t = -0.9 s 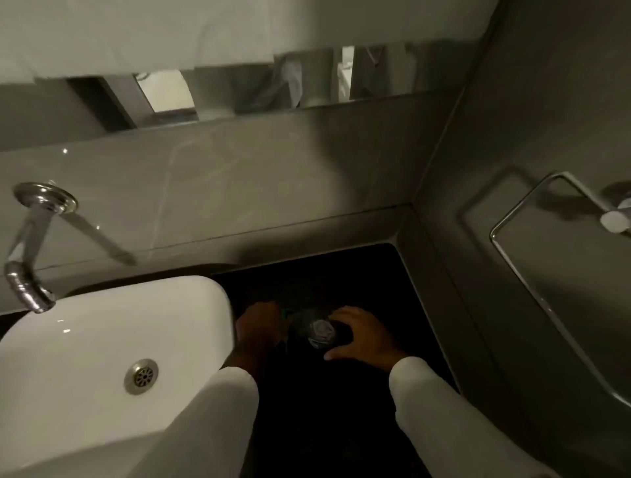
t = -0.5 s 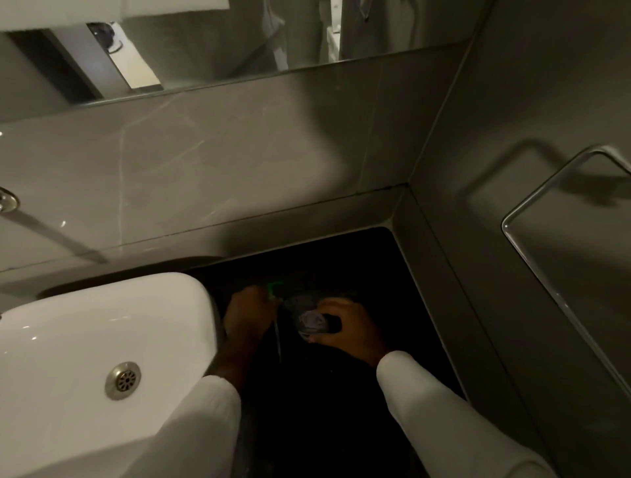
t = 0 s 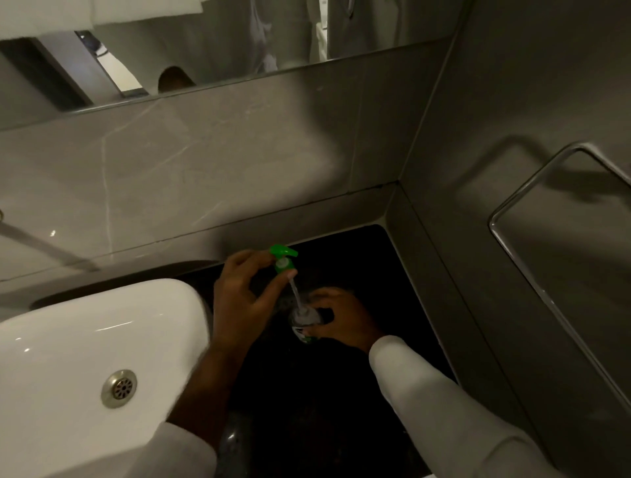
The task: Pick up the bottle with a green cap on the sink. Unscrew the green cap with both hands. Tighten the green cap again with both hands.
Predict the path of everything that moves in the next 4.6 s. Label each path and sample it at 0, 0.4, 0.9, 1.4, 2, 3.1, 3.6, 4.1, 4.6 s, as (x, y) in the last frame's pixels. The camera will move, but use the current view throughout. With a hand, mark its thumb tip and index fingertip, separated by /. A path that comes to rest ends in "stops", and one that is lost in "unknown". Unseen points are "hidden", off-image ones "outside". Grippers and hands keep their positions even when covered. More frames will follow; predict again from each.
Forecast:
green pump cap with tube: (284, 259) (298, 293) (296, 300) (298, 297) (300, 302) (300, 308) (295, 302) (306, 298) (301, 299)
left hand: (290, 274)/(275, 261) (297, 306)/(294, 289) (311, 316)/(305, 296) (304, 316)/(290, 281) (309, 316)/(295, 288) (309, 320)/(299, 305) (302, 316)/(298, 297) (294, 312)/(301, 295) (303, 311)/(302, 292)
right hand: (304, 332)/(307, 306) (304, 330)/(307, 303) (304, 322)/(306, 298) (306, 326)/(305, 302) (304, 324)/(305, 302) (302, 328)/(302, 308) (303, 324)/(302, 306) (303, 326)/(302, 300) (302, 317)/(303, 301)

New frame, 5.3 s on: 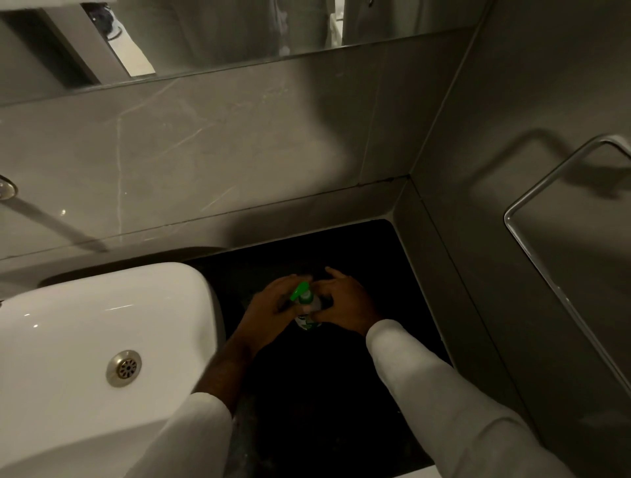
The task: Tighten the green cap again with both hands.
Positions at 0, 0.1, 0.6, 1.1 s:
green pump cap with tube: (302, 293) (302, 293) (304, 299) (306, 312)
left hand: (312, 309)/(312, 279) (310, 302)/(309, 275) (308, 283)/(296, 287) (314, 299)/(299, 309)

